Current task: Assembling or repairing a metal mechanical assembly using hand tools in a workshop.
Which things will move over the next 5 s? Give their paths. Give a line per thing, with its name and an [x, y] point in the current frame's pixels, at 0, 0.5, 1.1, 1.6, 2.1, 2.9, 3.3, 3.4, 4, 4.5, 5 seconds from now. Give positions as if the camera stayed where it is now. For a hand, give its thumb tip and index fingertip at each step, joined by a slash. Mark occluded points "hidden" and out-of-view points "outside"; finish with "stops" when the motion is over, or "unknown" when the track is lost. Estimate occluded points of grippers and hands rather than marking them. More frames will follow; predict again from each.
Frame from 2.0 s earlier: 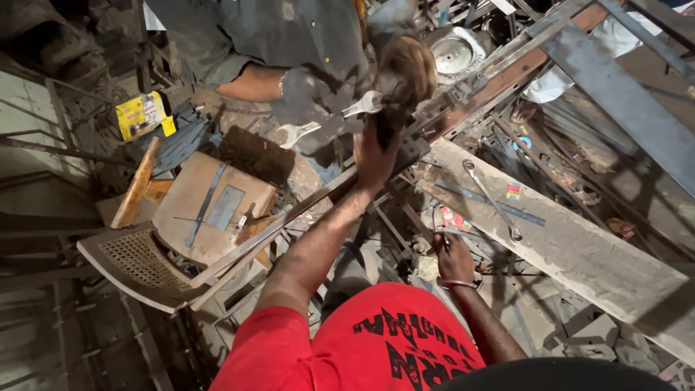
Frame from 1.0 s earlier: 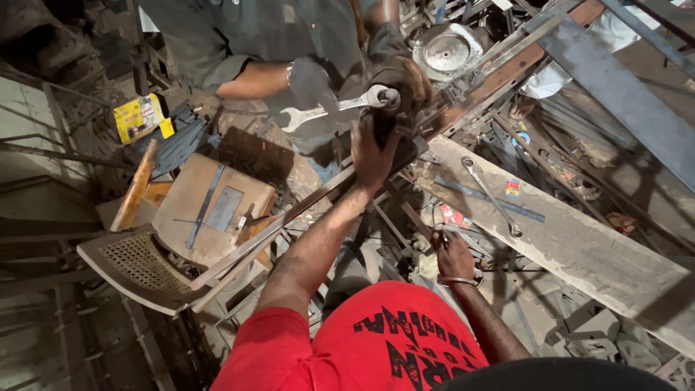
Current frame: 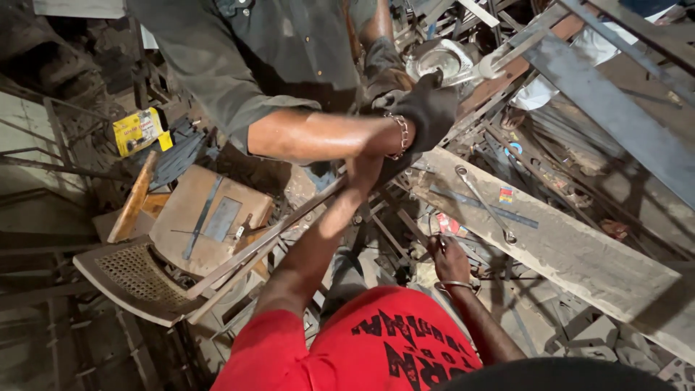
left hand: [387, 148]/[381, 131] [230, 77]/[221, 67] [396, 108]/[370, 111] [387, 117]/[378, 100] [386, 111]/[381, 101] [385, 112]/[373, 102] [376, 113]/[363, 106] [376, 113]/[370, 110] [381, 111]/[374, 110] [390, 115]/[380, 99] [395, 105]/[379, 105]

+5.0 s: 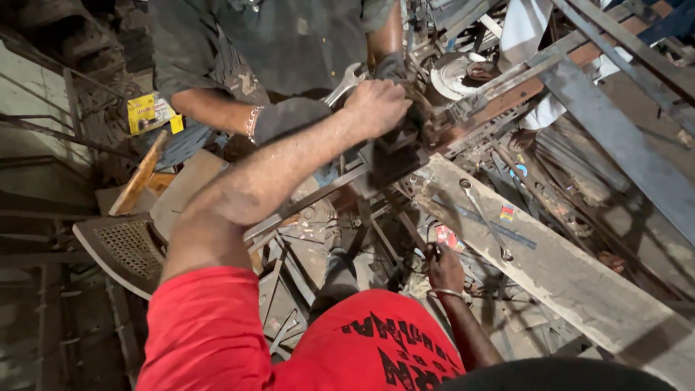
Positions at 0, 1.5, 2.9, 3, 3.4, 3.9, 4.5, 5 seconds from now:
left hand: [410, 107]/[394, 105] [394, 175]/[393, 167] [397, 157]/[372, 142] [395, 160]/[382, 154] [391, 162]/[392, 150] [398, 154]/[382, 145] [399, 157]/[383, 160] [397, 158]/[361, 133]

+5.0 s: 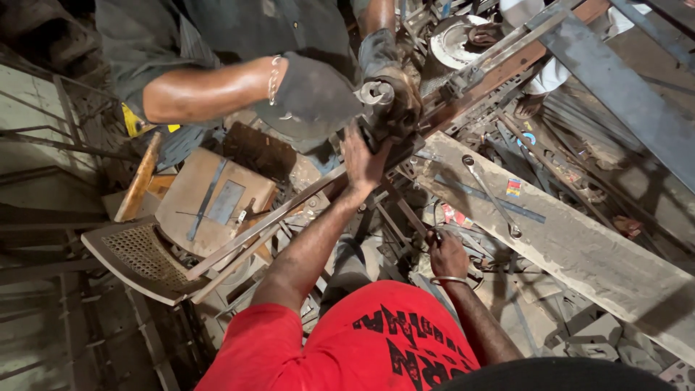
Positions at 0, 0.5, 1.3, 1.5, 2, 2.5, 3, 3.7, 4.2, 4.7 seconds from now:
small black marker pen: [438, 237] [437, 237] [437, 236] [438, 236] [441, 237] [446, 196] [437, 188] [425, 205] stops
right hand: [429, 233]/[432, 232] [428, 233]/[432, 234] [430, 233]/[434, 232] [430, 233]/[435, 233] [432, 232]/[437, 232] [450, 200]/[449, 197] [434, 181]/[435, 177] [418, 199]/[420, 204] stops

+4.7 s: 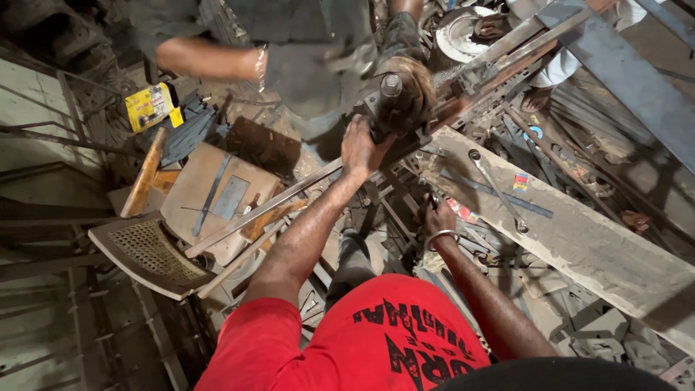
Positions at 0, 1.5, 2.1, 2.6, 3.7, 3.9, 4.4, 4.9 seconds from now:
small black marker pen: [433, 201] [437, 202] [436, 200] [462, 96] [456, 82] [455, 83] [456, 86] [463, 80]
left hand: [393, 138]/[364, 116] [397, 138]/[376, 127] [400, 141]/[382, 131] [403, 162]/[380, 129] [396, 174]/[366, 126] stops
right hand: [426, 196]/[427, 201] [428, 197]/[430, 201] [429, 198]/[431, 202] [450, 102]/[457, 88] [451, 103]/[447, 93] [450, 104]/[447, 91] [447, 108]/[447, 99] [447, 107]/[445, 93]

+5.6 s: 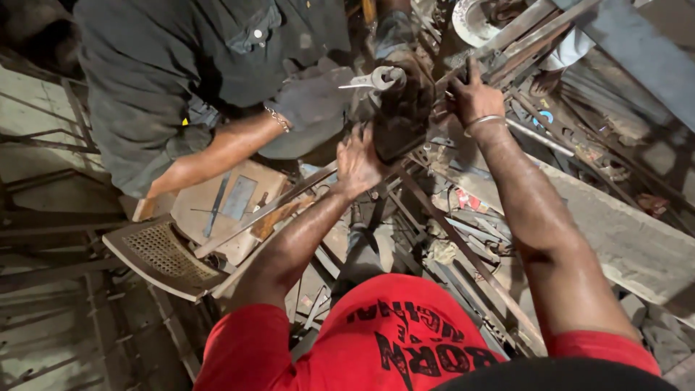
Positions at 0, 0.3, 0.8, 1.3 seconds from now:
left hand: [403, 166]/[368, 117] [403, 165]/[366, 116] [404, 165]/[366, 121] [396, 100]/[374, 67]
right hand: [450, 99]/[450, 83] [448, 101]/[451, 82] [440, 92]/[438, 73] [458, 133]/[477, 108]

